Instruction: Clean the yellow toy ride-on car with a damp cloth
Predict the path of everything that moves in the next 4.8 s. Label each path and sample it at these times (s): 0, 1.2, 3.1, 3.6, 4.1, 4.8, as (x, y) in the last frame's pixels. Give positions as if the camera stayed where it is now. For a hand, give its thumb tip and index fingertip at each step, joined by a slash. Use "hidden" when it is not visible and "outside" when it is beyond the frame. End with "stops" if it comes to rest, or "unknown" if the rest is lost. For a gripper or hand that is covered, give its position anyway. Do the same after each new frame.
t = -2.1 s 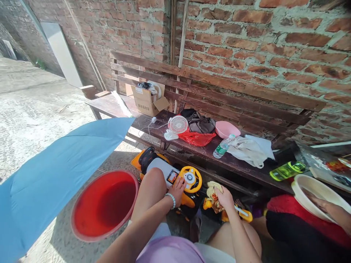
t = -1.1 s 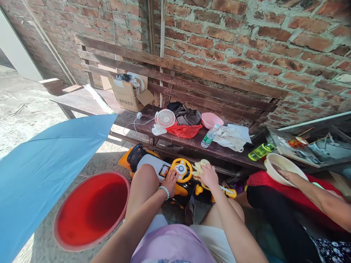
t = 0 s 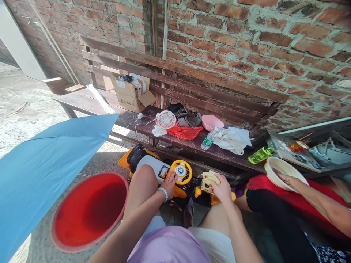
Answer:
right hand: (213, 180)/(212, 174) (208, 180)/(205, 179) (212, 188)/(212, 182) (214, 186)/(211, 182) (212, 186)/(211, 181) (208, 186)/(206, 180)

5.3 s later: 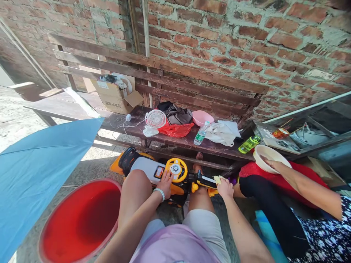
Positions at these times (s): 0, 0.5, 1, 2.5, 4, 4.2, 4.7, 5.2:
yellow patterned cloth: (218, 180) (218, 183) (209, 178) (203, 179) hidden (205, 184) (204, 174) hidden
left hand: (168, 190)/(172, 174) (169, 194)/(175, 180) (169, 197)/(176, 180) (168, 184)/(166, 169) stops
right hand: (220, 183)/(219, 178) (215, 179)/(215, 176) (210, 180)/(208, 175) (200, 179)/(201, 176) unknown

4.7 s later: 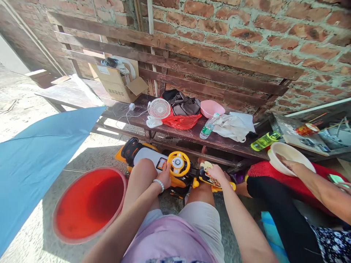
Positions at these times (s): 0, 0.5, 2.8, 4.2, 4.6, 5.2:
yellow patterned cloth: (208, 170) hidden (222, 191) (191, 175) (194, 174) (171, 191)

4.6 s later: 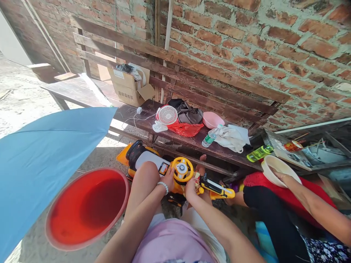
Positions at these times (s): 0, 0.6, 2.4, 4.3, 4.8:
yellow patterned cloth: (196, 180) (173, 196) (175, 162) (173, 170) (189, 169)
right hand: (185, 184)/(186, 179) (178, 190)/(173, 182) (170, 169)/(169, 164) (177, 180)/(175, 175) (195, 172)/(190, 168)

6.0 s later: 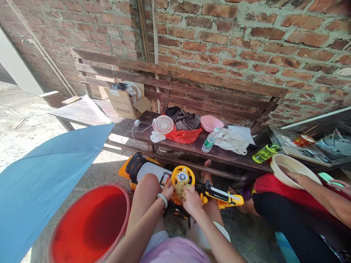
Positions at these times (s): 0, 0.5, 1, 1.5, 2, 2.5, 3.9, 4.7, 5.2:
yellow patterned cloth: (182, 190) (181, 168) (181, 192) (176, 170) (186, 171) (184, 186) (179, 179) (183, 181) (181, 173)
right hand: (185, 199)/(183, 192) (179, 171)/(178, 168) (186, 200)/(182, 198) (180, 178)/(174, 172) (189, 175)/(189, 168) (185, 200)/(184, 190) (181, 186)/(179, 183) (190, 187)/(185, 184) (187, 175)/(183, 173)

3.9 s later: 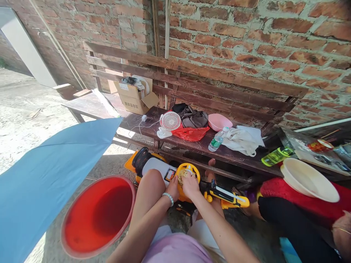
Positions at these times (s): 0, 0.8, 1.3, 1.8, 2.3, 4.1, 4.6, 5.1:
yellow patterned cloth: (184, 176) (188, 179) (186, 170) (189, 178) (185, 179) (193, 174) (181, 185) (186, 176)
right hand: (185, 183)/(183, 179) (194, 185)/(190, 181) (192, 172)/(188, 170) (197, 183)/(195, 182) (188, 186)/(186, 184) (194, 181)/(195, 173) (184, 190)/(183, 186) (182, 187)/(179, 183)

